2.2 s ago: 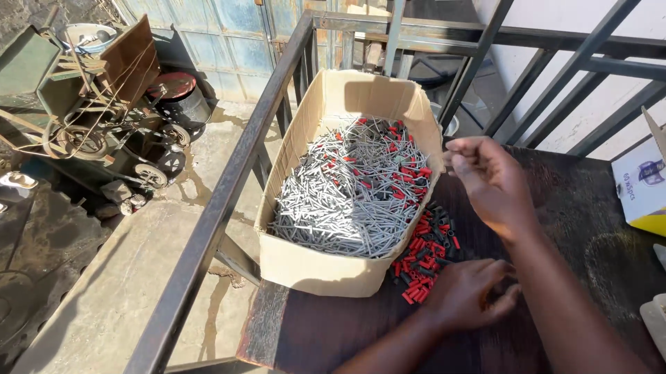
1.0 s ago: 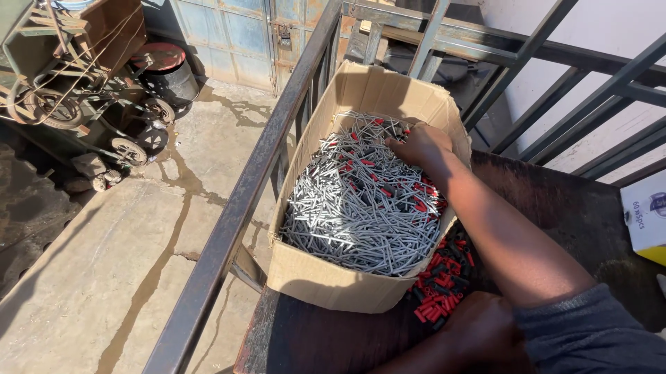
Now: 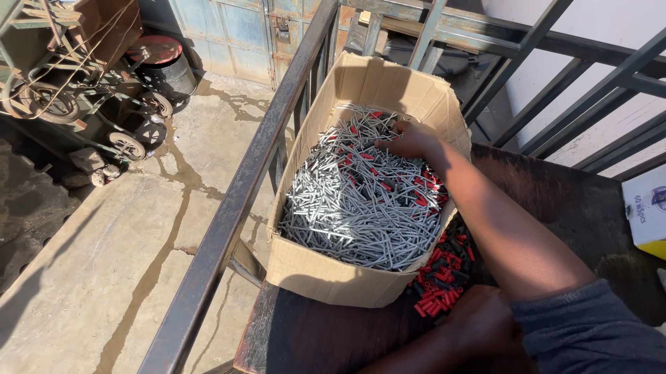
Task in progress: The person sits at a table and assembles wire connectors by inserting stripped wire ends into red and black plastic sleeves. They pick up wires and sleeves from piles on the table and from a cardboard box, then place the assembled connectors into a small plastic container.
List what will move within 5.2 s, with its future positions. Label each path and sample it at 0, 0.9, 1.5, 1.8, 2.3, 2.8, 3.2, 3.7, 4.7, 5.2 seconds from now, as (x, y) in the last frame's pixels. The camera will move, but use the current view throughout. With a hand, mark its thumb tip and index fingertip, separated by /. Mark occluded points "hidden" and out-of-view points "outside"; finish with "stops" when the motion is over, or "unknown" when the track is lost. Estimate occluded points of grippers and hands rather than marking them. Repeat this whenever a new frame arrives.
bunch of short grey wires: hidden hidden hidden hidden hidden (395, 148) (393, 146) (409, 132) (560, 253) (537, 275)
left hand: (526, 328)/(513, 332) (526, 335)/(514, 335) (515, 325)/(507, 329) (515, 324)/(509, 326) (519, 327)/(509, 329) (511, 324)/(505, 326) (514, 325)/(507, 327) (523, 326)/(509, 321) (544, 325)/(534, 314) (540, 329)/(535, 316)
right hand: (373, 144)/(396, 140) (364, 143)/(386, 152) (363, 142)/(378, 151) (367, 147)/(371, 151) (367, 159)/(384, 155) (369, 160)/(382, 155) (373, 153)/(371, 140) (392, 130)/(394, 122) (559, 242)/(563, 239) (542, 266)/(539, 253)

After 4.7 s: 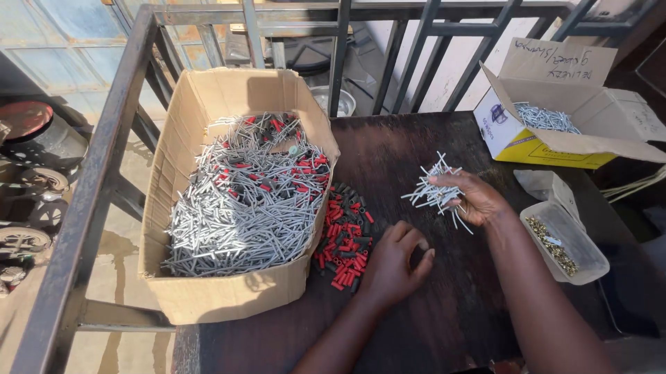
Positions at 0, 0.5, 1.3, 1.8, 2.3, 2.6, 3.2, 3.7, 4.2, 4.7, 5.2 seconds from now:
bunch of short grey wires: (437, 189) (430, 213) stops
single bent grey wire: hidden hidden (465, 241) (466, 238) (466, 243) (471, 238) (469, 280) (473, 288) stops
left hand: (432, 254)/(424, 249) (435, 259)/(428, 249) (426, 249)/(426, 239) (437, 251)/(430, 237) (431, 248)/(428, 246) (439, 259)/(429, 254) (448, 281)/(443, 269) (452, 281)/(449, 275) (450, 282)/(448, 276) (447, 283)/(449, 276) (445, 283)/(446, 279)
right hand: (434, 181)/(437, 177) (431, 204)/(427, 195) (464, 236)/(460, 224) (460, 234)/(462, 228) (468, 240)/(471, 232) (470, 238)/(472, 237) (478, 282)/(469, 279) (474, 288)/(467, 288) (476, 288)/(470, 288) (471, 291)/(467, 292) (470, 290)/(466, 292)

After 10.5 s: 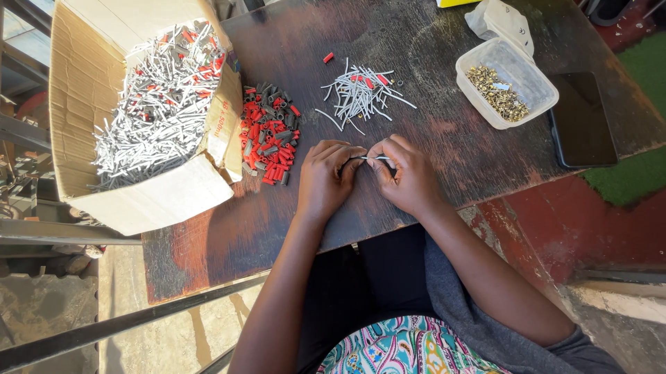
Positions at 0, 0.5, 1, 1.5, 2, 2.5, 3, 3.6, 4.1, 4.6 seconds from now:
single bent grey wire: (373, 158) (371, 157) (381, 151) (378, 155) (376, 155) (374, 156) (371, 160) (375, 176) stops
black plastic sleeve: (354, 162) (351, 161) (342, 145) (254, 145) hidden hidden hidden hidden hidden hidden
left hand: (361, 158)/(362, 154) (362, 157)/(362, 154) (347, 145)/(350, 137) (262, 131)/(248, 127) (250, 153)/(258, 125) (266, 146)/(262, 130) (333, 140)/(333, 121) (369, 132)/(352, 107) (355, 76)/(362, 68) (362, 86)/(360, 79)
right hand: (371, 159)/(369, 157) (370, 159)/(368, 157) (375, 151)/(374, 149) (373, 156)/(372, 154) (375, 154)/(372, 153) (373, 156)/(373, 155) (369, 162)/(371, 158) (389, 87)/(381, 76) (378, 72)/(374, 66) (378, 87)/(373, 80)

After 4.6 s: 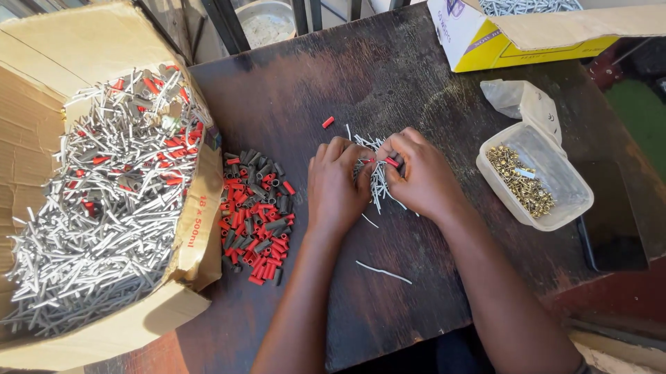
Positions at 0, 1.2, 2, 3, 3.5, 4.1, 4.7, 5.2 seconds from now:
red plastic sleeve: (328, 122) (328, 122) (332, 120) (301, 229) (283, 294) hidden hidden hidden
red plastic sleeve: (392, 162) (421, 153) (424, 169) (433, 160) (367, 182) (284, 210) hidden hidden
red plastic sleeve: hidden (414, 139) hidden hidden hidden (270, 210) hidden hidden
left hand: (373, 168)/(370, 160) (312, 142)/(323, 138) (330, 122)/(330, 121) (304, 209)/(309, 209) (277, 290)/(282, 272) (231, 273)/(211, 230) (295, 265)/(240, 232) (383, 306)/(383, 293)
right hand: (389, 167)/(384, 159) (416, 137)/(411, 128) (403, 182)/(397, 174) (410, 171)/(407, 166) (412, 162)/(411, 156) (277, 174)/(260, 181) (415, 219)/(408, 209) (380, 253)/(370, 235)

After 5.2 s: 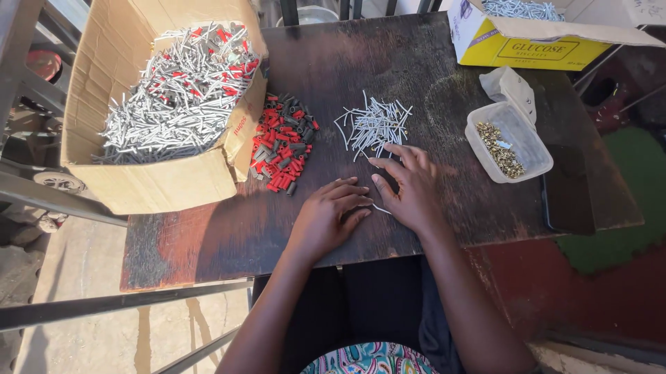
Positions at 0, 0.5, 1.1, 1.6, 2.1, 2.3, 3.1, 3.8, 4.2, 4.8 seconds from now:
left hand: (370, 215)/(372, 205) (363, 205)/(363, 196) (369, 212)/(376, 191) (367, 211)/(370, 199) (371, 214)/(371, 194) (373, 213)/(370, 196) (366, 207)/(361, 187) (365, 210)/(359, 183) (380, 220)/(373, 183) (373, 215)/(367, 187)
right hand: (375, 178)/(370, 163) (373, 183)/(375, 164) (388, 173)/(381, 158) (384, 178)/(374, 163) (373, 185)/(363, 171) (369, 185)/(359, 169) (366, 188)/(364, 173) (361, 189)/(364, 184) (499, 152)/(502, 156) (369, 160)/(369, 149)

